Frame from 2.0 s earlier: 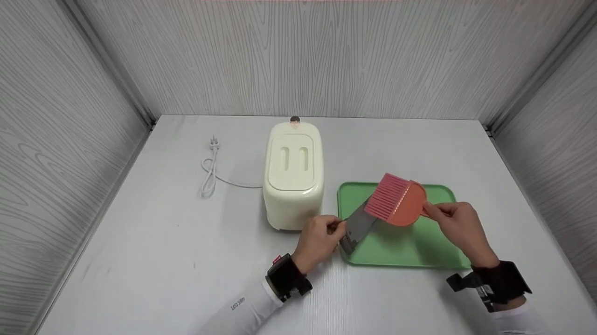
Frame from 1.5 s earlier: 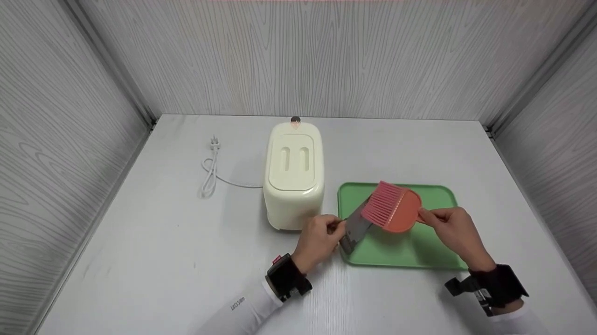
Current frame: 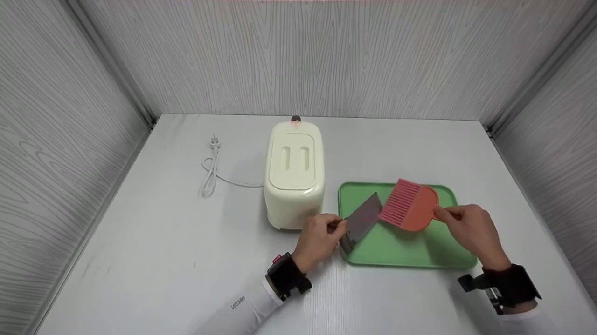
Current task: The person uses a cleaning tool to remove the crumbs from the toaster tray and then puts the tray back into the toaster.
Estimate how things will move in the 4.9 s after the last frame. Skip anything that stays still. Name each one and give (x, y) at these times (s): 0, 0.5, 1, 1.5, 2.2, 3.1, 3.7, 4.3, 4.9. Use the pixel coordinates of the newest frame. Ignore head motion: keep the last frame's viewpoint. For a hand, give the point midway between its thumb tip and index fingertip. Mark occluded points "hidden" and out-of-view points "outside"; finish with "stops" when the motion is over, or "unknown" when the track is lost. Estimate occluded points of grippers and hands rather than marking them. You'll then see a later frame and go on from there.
orange hand brush with pink bristles: (413, 206) (420, 202) (406, 209) (391, 216) (385, 217) (391, 223) (397, 219) (406, 212) (413, 206)
metal toaster crumb tray: (361, 222) (361, 221) (357, 221) (349, 228) (347, 237) (352, 226) (356, 224) (359, 222) (361, 221)
right hand: (430, 209) (437, 206) (423, 211) (407, 215) (401, 216) (408, 222) (412, 219) (420, 214) (427, 211)

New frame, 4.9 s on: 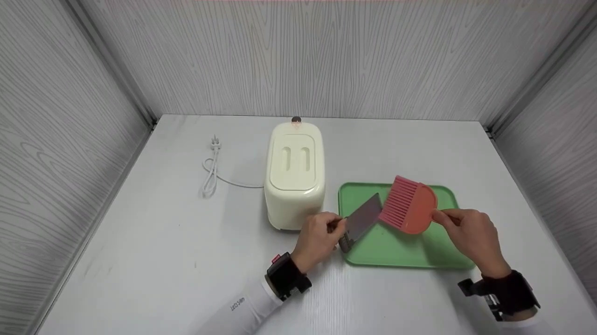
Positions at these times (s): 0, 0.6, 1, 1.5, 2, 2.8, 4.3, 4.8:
orange hand brush with pink bristles: (413, 207) (424, 203) (423, 202) (415, 198) (411, 203) (419, 205) (389, 221) (396, 215)
metal toaster crumb tray: (361, 221) (361, 221) (360, 221) (361, 221) (360, 221) (360, 219) (350, 230) (356, 224)
right hand: (428, 211) (437, 208) (437, 207) (428, 205) (424, 209) (434, 211) (406, 221) (413, 216)

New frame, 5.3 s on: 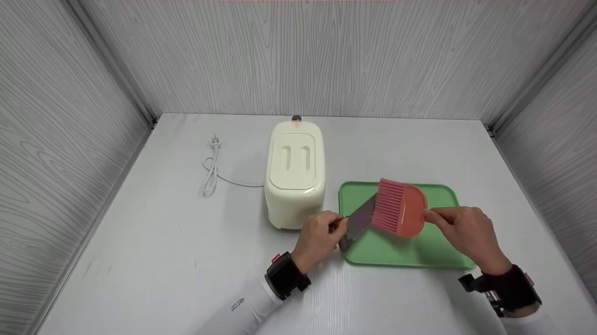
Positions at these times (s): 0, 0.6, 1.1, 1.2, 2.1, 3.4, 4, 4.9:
orange hand brush with pink bristles: (404, 209) (412, 204) (418, 201) (419, 201) (409, 206) (412, 212) (407, 210) (417, 196)
right hand: (420, 212) (427, 208) (434, 206) (434, 206) (425, 211) (428, 217) (421, 216) (432, 204)

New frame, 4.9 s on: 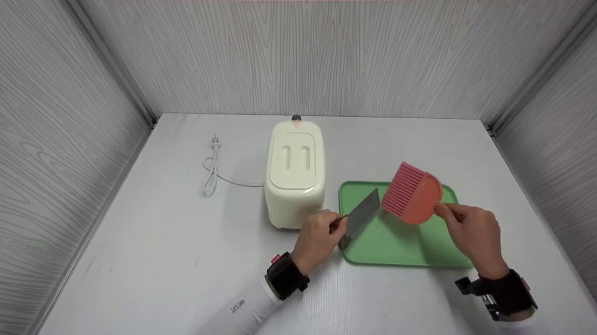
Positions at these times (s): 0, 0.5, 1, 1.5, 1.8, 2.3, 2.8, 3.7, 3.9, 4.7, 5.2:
orange hand brush with pink bristles: (417, 195) (413, 196) (411, 201) (412, 197) (407, 200) (416, 198) (412, 196) (423, 204) (429, 205) (442, 205) (456, 202)
left hand: (341, 218) (342, 219) (342, 219) (342, 218) (342, 218) (342, 218) (342, 219) (341, 217) (340, 217) (336, 217) (330, 224)
right hand: (432, 203) (426, 207) (424, 210) (426, 205) (420, 210) (428, 208) (425, 208) (439, 212) (446, 214) (461, 222) (473, 220)

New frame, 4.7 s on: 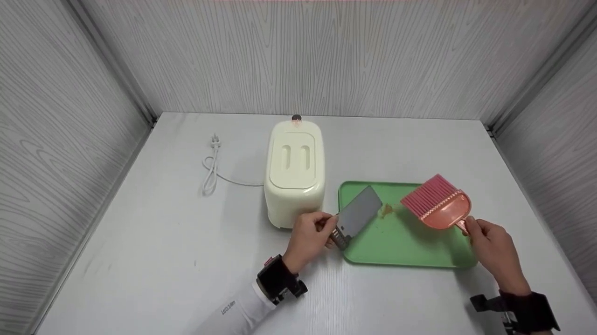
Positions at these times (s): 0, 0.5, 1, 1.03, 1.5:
orange hand brush with pink bristles: (441, 206) (456, 202) (471, 198) (472, 198) (487, 197)
metal toaster crumb tray: (356, 217) (350, 218) (345, 222) stops
left hand: (335, 216) (330, 224) (325, 228) stops
right hand: (460, 222) (473, 220) (485, 215) (486, 215) (498, 214)

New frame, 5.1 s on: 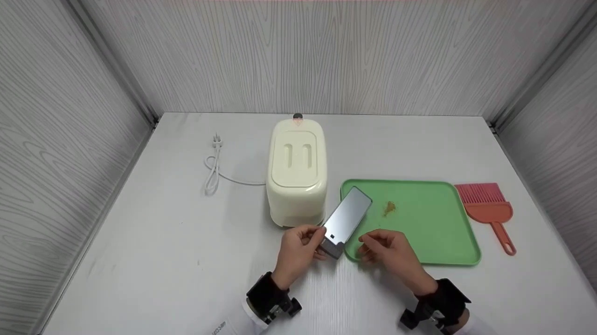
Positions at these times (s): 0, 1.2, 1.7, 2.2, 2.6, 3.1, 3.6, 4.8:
metal toaster crumb tray: (345, 221) (345, 219) (339, 223) (337, 239) (329, 255) (323, 266) (313, 271) (300, 265)
left hand: (323, 227) (323, 227) (316, 219) (302, 210) (283, 204) (264, 187) (271, 178) (282, 179)
right hand: (357, 236) (331, 248) (333, 254) (334, 272) (333, 288) (328, 299) (320, 305) (308, 296)

